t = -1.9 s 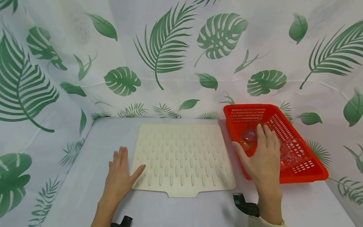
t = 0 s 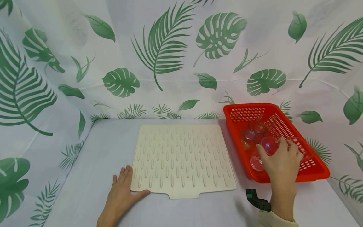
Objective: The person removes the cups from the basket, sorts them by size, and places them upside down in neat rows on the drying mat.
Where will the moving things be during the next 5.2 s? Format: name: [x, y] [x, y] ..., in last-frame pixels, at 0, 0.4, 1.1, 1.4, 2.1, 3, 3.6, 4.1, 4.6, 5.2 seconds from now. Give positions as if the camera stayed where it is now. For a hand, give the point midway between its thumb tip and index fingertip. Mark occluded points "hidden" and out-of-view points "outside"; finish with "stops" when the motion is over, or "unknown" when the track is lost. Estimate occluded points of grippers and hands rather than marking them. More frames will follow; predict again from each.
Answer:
tall clear cup: [266, 154] [266, 154] [264, 152] [264, 153] [266, 149] [268, 142] [252, 141] [243, 140] [237, 140] [222, 142]
right hand: [277, 143] [275, 144] [269, 146] [269, 147] [275, 143] [280, 133] [261, 133] [252, 133] [245, 134] [230, 138]

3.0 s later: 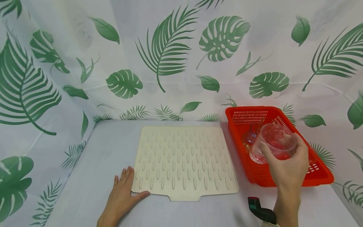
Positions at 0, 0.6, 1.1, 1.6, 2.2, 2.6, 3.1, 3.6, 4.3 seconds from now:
tall clear cup: [271, 145] [255, 143] [246, 142] [239, 142] [224, 145] [214, 147] [202, 153] [192, 161] [185, 170]
left hand: [148, 179] [148, 179] [148, 179] [147, 175] [163, 159] [178, 154] [185, 155] [188, 159] [190, 167]
right hand: [283, 136] [264, 136] [255, 136] [247, 137] [232, 140] [221, 143] [210, 148] [199, 156] [193, 166]

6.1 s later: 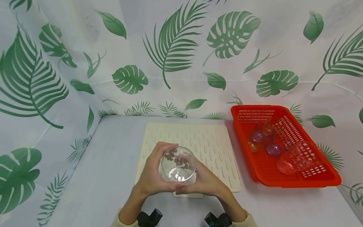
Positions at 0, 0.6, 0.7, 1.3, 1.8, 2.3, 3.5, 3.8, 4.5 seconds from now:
tall clear cup: [178, 166] [174, 163] [174, 163] [173, 157] [185, 155] [188, 159] [179, 154] [176, 145] [173, 127]
left hand: [188, 163] [183, 158] [182, 157] [170, 151] [171, 155] [176, 163] [171, 162] [161, 164] [154, 172]
right hand: [181, 171] [178, 172] [180, 171] [192, 164] [205, 157] [212, 154] [198, 144] [191, 136] [182, 119]

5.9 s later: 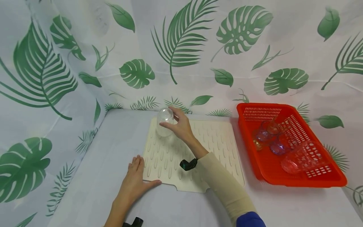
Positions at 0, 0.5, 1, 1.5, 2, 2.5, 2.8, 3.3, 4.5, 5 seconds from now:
right hand: [171, 115] [171, 114] [172, 112] [172, 112] [175, 112] [179, 110] [186, 114] [200, 115] [250, 125] [278, 125]

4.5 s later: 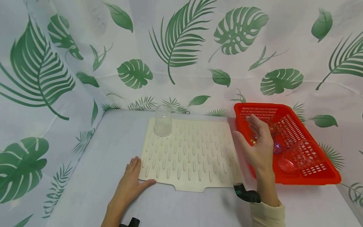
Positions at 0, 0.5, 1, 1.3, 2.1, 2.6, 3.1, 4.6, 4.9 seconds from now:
tall translucent pink cup: [297, 156] [297, 156] [297, 156] [297, 156] [297, 156] [297, 156] [300, 156] [305, 152] [308, 149]
right hand: [247, 124] [274, 124] [303, 126] [316, 130] [331, 139] [328, 146] [318, 146] [321, 146] [324, 144]

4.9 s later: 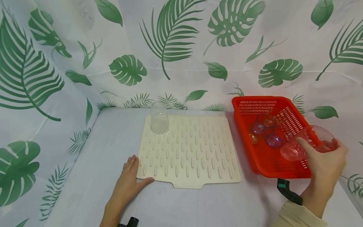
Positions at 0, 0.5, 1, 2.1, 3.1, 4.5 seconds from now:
tall translucent pink cup: [307, 144] [309, 140] [305, 135] [284, 128] [256, 128] [221, 135]
right hand: [324, 137] [326, 134] [322, 129] [297, 121] [265, 121] [228, 130]

